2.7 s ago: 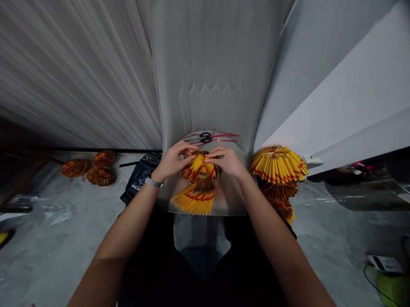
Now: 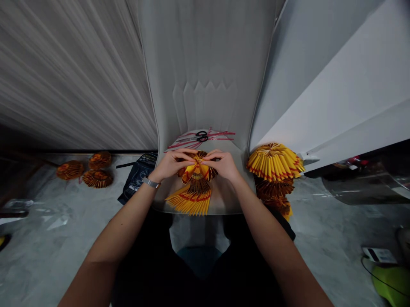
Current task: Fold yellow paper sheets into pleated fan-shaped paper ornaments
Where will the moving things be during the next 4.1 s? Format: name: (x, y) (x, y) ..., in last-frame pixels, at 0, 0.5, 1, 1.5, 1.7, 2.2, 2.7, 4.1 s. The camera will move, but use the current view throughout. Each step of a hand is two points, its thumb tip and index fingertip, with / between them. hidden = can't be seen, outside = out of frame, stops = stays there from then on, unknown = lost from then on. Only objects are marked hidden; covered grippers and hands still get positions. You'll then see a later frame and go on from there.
right hand: (201, 162)/(203, 160) (201, 161)/(203, 159) (200, 161)/(202, 159) (201, 162)/(203, 160) (200, 162)/(202, 160) (200, 159)/(202, 157) (198, 160)/(201, 159) (200, 193)/(204, 192)

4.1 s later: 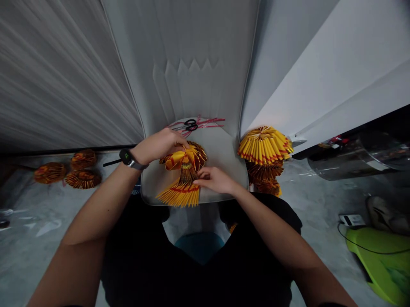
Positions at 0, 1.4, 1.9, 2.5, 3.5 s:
yellow pleated paper bundle: (185, 173) (175, 168) (177, 166) (179, 166) (184, 173)
left hand: (191, 150)/(192, 150) (176, 143)/(179, 130) (181, 159)/(185, 136) (182, 158)/(188, 139) (189, 149)/(191, 143)
right hand: (193, 183)/(197, 181) (183, 183)/(176, 179) (188, 179)/(183, 175) (195, 164)/(195, 155) (193, 154)/(189, 149)

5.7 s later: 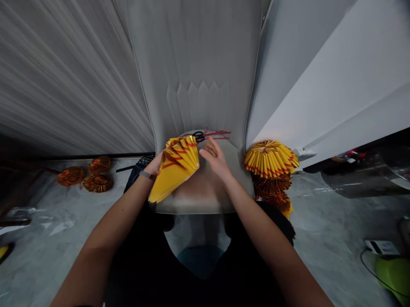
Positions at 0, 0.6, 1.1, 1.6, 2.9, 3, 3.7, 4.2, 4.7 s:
yellow pleated paper bundle: hidden (183, 170) (186, 174) (188, 179) (189, 177) (190, 177) (189, 174) (188, 174) (188, 171)
right hand: (200, 149)/(206, 137) (190, 168)/(199, 145) (196, 169)/(200, 148) (198, 171)/(200, 171) (197, 167)/(199, 169) (197, 169)/(196, 165) (199, 172)/(199, 173) (202, 174)/(199, 174) (203, 171)/(200, 172)

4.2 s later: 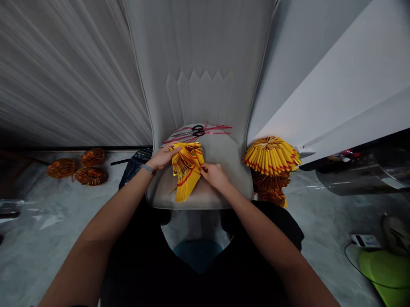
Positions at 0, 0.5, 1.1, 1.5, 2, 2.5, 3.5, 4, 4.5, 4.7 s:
left hand: (183, 147)/(184, 146) (181, 146)/(182, 144) (188, 153)/(193, 148) (190, 152)/(195, 149) (180, 144)/(187, 145) (178, 141)/(184, 141) (180, 147)/(188, 152) (178, 141)/(188, 147) (184, 148)/(180, 143) (190, 154)/(185, 142)
right hand: (201, 169)/(198, 169) (203, 167)/(200, 167) (204, 165)/(203, 167) (201, 164)/(199, 161) (200, 168)/(205, 153) (203, 156)/(203, 151) (200, 172)/(196, 170) (203, 167)/(204, 169) (203, 167)/(206, 168) (203, 163)/(206, 159)

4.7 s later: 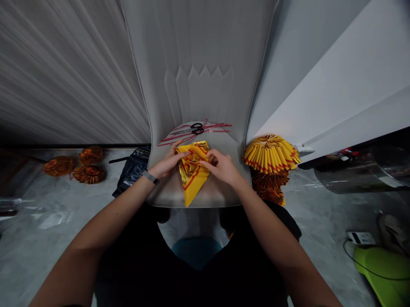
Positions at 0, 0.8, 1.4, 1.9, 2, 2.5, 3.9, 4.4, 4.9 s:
left hand: (189, 152)/(183, 140) (195, 155)/(194, 145) (193, 150)/(191, 150) (193, 151)/(192, 145) (193, 150)/(191, 144) (203, 167)/(201, 164) (197, 167)/(193, 167) (197, 165)/(190, 165) (195, 158)/(195, 146)
right hand: (202, 161)/(204, 158) (207, 157)/(209, 160) (206, 159)/(206, 152) (213, 171)/(213, 172) (213, 172)/(213, 172) (210, 166)/(204, 156) (210, 173)/(210, 168) (209, 172)/(204, 166) (209, 164)/(208, 162)

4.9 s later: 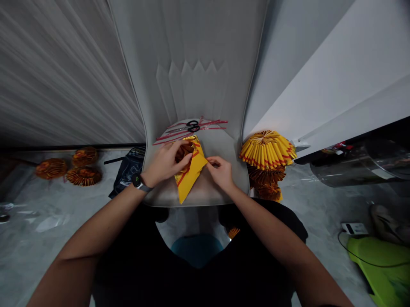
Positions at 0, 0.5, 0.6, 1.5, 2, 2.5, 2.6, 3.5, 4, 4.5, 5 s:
yellow pleated paper bundle: (190, 167) (191, 165) (191, 165) (185, 165) (182, 166) (187, 165) (187, 164) (183, 162) stops
left hand: (191, 157)/(190, 144) (194, 181)/(192, 157) (195, 181)/(193, 158) (182, 144)/(182, 145) (185, 149)/(185, 150) (187, 169)/(190, 166) (185, 168)/(190, 168) (186, 166)/(184, 145) (184, 164)/(182, 145) (186, 164)/(183, 146) (187, 163)/(176, 138)
right hand: (206, 162)/(205, 160) (205, 158)/(208, 156) (205, 158)/(208, 156) (199, 162)/(198, 160) (198, 171)/(193, 145) (205, 176)/(199, 167) (206, 180)/(200, 173) (198, 171)/(193, 173) (199, 165)/(202, 164) (199, 151)/(202, 146) (198, 152)/(195, 143)

